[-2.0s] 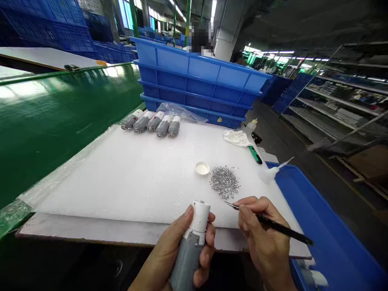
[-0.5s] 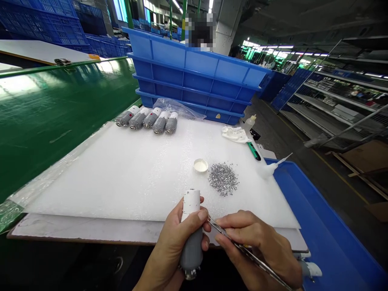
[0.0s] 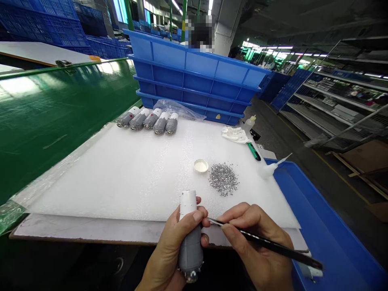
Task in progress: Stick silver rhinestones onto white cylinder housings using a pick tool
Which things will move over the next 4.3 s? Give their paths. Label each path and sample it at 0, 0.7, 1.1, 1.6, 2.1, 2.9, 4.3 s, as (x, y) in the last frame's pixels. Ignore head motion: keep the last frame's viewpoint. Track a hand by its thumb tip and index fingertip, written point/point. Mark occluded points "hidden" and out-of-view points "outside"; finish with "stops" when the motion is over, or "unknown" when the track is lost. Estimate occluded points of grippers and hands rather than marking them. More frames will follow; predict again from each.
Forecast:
black tweezers pick tool: (266, 243) (259, 233) (253, 224) (255, 238) (255, 236) (237, 169) (265, 236)
left hand: (204, 206)/(202, 202) (208, 205)/(201, 203) (203, 203)/(198, 200) (197, 205)/(194, 202) (198, 205)/(195, 199) (190, 204)/(200, 209) (197, 203)/(203, 213)
right hand: (224, 225)/(232, 234) (223, 216)/(229, 228) (224, 214)/(230, 224) (216, 220)/(221, 231) (215, 220)/(222, 231) (211, 167)/(219, 175) (221, 205)/(227, 222)

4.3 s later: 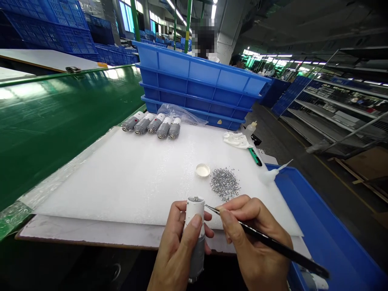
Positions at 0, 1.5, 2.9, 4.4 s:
grey and white cylinder housing: (196, 240) (197, 243) (197, 238) (193, 251)
black tweezers pick tool: (267, 240) (257, 230) (247, 250) (268, 257)
left hand: (200, 207)/(205, 217) (200, 207)/(200, 211) (203, 212)/(198, 214) (203, 206)/(214, 228)
right hand: (224, 209)/(230, 226) (232, 208)/(235, 226) (220, 218)/(223, 233) (231, 232)/(241, 242)

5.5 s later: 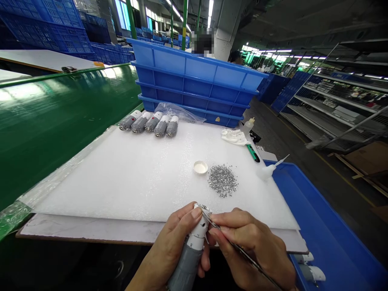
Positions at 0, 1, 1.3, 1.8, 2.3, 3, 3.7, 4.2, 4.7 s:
grey and white cylinder housing: (192, 249) (193, 247) (199, 252) (199, 254) (202, 259) (204, 259) (206, 256) (207, 254) (207, 253)
black tweezers pick tool: (242, 255) (283, 254) (272, 251) (262, 247) (265, 235) (265, 218) (279, 240) (275, 237) (272, 239)
left hand: (201, 204)/(207, 232) (196, 203)/(216, 228) (191, 198)/(223, 242) (195, 201)/(221, 244) (206, 207)/(226, 252) (204, 211)/(230, 251) (198, 209)/(218, 221) (196, 211)/(216, 221) (196, 208)/(215, 228)
right hand: (216, 234)/(221, 243) (240, 227)/(250, 234) (230, 230)/(239, 233) (221, 226)/(227, 232) (223, 230)/(230, 235) (233, 225)/(244, 222) (240, 224)/(249, 230) (237, 222)/(244, 230) (236, 215)/(244, 235)

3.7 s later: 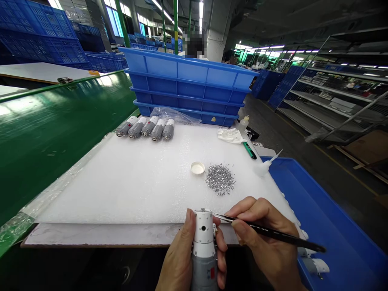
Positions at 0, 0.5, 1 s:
left hand: (195, 209)/(215, 219) (193, 211)/(214, 220) (192, 208)/(212, 226)
right hand: (234, 221)/(243, 226) (230, 218)/(238, 226) (229, 212)/(237, 230)

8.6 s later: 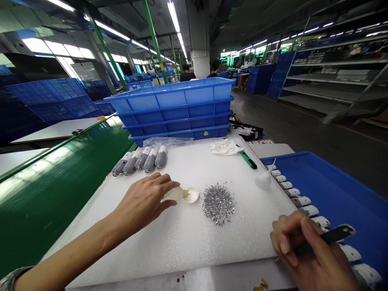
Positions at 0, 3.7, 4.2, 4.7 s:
black tweezers pick tool: (318, 242) hidden (286, 190) (307, 207)
small glue bottle with yellowish cap: (174, 195) (234, 130) stops
grey and white cylinder housing: (161, 158) hidden (151, 158) (164, 263)
white squeeze bottle with long nozzle: (263, 180) (263, 180) (271, 177) (282, 189)
left hand: (174, 200)/(178, 185) (164, 156)/(160, 149) (155, 156)/(151, 163) (173, 232)/(181, 222)

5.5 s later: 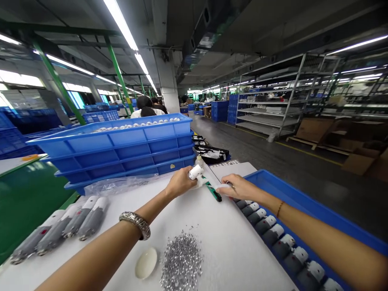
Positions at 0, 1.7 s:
black tweezers pick tool: (230, 185) (260, 187)
white squeeze bottle with long nozzle: (226, 189) (246, 190)
left hand: (199, 179)/(196, 175) (194, 173)/(192, 170)
right hand: (216, 189)/(220, 191) (241, 186)/(247, 195)

